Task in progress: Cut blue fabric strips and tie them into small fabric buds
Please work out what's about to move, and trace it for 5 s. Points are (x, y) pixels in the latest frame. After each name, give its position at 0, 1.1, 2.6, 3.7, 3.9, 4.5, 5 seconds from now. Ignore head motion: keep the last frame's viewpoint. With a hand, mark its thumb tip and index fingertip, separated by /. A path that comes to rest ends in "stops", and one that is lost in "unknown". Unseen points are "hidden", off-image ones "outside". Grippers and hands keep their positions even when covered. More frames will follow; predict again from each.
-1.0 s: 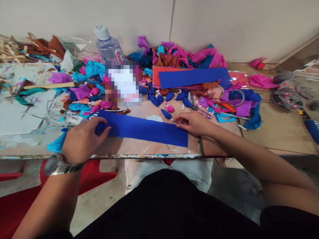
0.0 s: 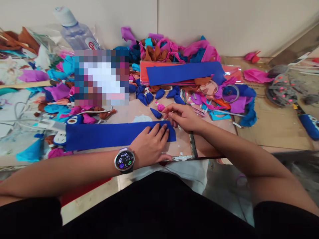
long blue fabric strip: (120, 135) (125, 133) stops
left hand: (195, 156)/(191, 128) (192, 150)/(190, 128) (191, 150)/(185, 130) (189, 147)/(189, 127) stops
right hand: (189, 112)/(184, 111) (188, 124)/(185, 121) (188, 124)/(188, 123) (188, 124)/(187, 122) stops

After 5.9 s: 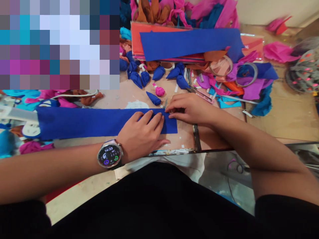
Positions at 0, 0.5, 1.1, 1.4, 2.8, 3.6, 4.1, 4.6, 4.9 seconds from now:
long blue fabric strip: (108, 123) (107, 122) (107, 123) (107, 123) (103, 119) (101, 120) (101, 120) (101, 119) (104, 119)
left hand: (190, 138)/(188, 118) (190, 138)/(189, 117) (190, 138)/(190, 117) (190, 137)/(191, 117) (184, 117)/(190, 105) (186, 118)/(190, 99) (186, 119)/(191, 99) (185, 121)/(187, 116) (185, 123)/(188, 116)
right hand: (191, 114)/(188, 113) (191, 115)/(188, 113) (191, 114)/(186, 112) (191, 114)/(187, 112) (196, 114)/(201, 115) (192, 118)/(190, 112) (192, 119)/(188, 113) (194, 116)/(194, 116) (194, 112)/(194, 113)

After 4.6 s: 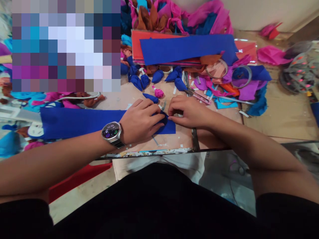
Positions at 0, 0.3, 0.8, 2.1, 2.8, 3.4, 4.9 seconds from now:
left hand: (184, 121)/(186, 116) (184, 123)/(186, 116) (185, 121)/(186, 114) (179, 111)/(183, 109) (179, 110)/(181, 109) (180, 110)/(181, 109) (174, 123)/(187, 112)
right hand: (192, 116)/(193, 116) (193, 113)/(193, 113) (193, 112)/(188, 113) (194, 113)/(185, 116) stops

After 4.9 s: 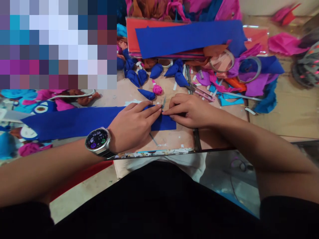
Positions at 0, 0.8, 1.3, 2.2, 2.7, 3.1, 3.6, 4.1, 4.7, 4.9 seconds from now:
long blue fabric strip: (100, 119) (100, 120) (101, 119) (96, 119) (94, 119) (95, 120) (85, 123) stops
left hand: (173, 122)/(187, 110) (174, 122)/(188, 113) (174, 123)/(187, 113) (173, 120)/(184, 112) (172, 117)/(183, 109) (172, 116)/(181, 109) (174, 115)/(176, 113) (174, 115)/(175, 112) (179, 124)/(181, 122) (179, 124)/(182, 122)
right hand: (193, 113)/(184, 115) (194, 114)/(187, 116) (197, 116)/(190, 121) (197, 119)/(190, 124) (200, 121)/(198, 127) (201, 119)/(198, 125) (195, 117)/(186, 120) (190, 120)/(185, 122) stops

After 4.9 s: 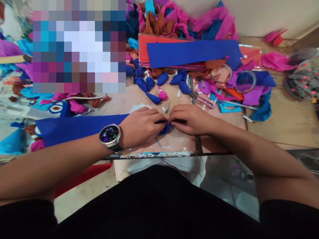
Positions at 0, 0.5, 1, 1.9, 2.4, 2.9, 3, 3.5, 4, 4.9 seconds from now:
long blue fabric strip: (102, 123) (101, 124) (102, 123) (100, 123) (102, 122) (101, 124) (101, 123) (96, 124) stops
left hand: (184, 127)/(186, 125) (186, 128)/(186, 125) (185, 128)/(186, 122) (185, 128)/(185, 123) (185, 129)/(184, 121) (185, 129)/(186, 119) (186, 128)/(187, 119) (180, 113)/(184, 109) (178, 109)/(179, 110) (175, 104)/(179, 107)

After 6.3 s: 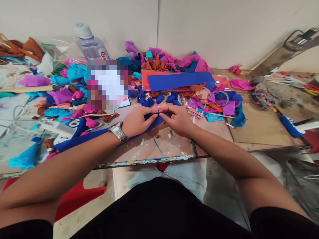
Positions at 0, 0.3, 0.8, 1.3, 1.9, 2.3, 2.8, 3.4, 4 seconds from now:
long blue fabric strip: (105, 131) (143, 123) (156, 112) (141, 108) (111, 118) (113, 118) (116, 117) (114, 119) (112, 123)
left hand: (180, 112)/(180, 113) (174, 112)/(176, 105) (165, 113)/(173, 101) (159, 99)/(166, 96) (179, 114)/(181, 112) (180, 116)/(179, 115) stops
right hand: (182, 112)/(181, 112) (189, 103)/(190, 103) (207, 86)/(208, 88) (191, 101)/(194, 100) (181, 114)/(182, 113) (181, 116)/(181, 114) (183, 114)/(182, 113) (182, 116)/(181, 114) (185, 115)/(184, 105)

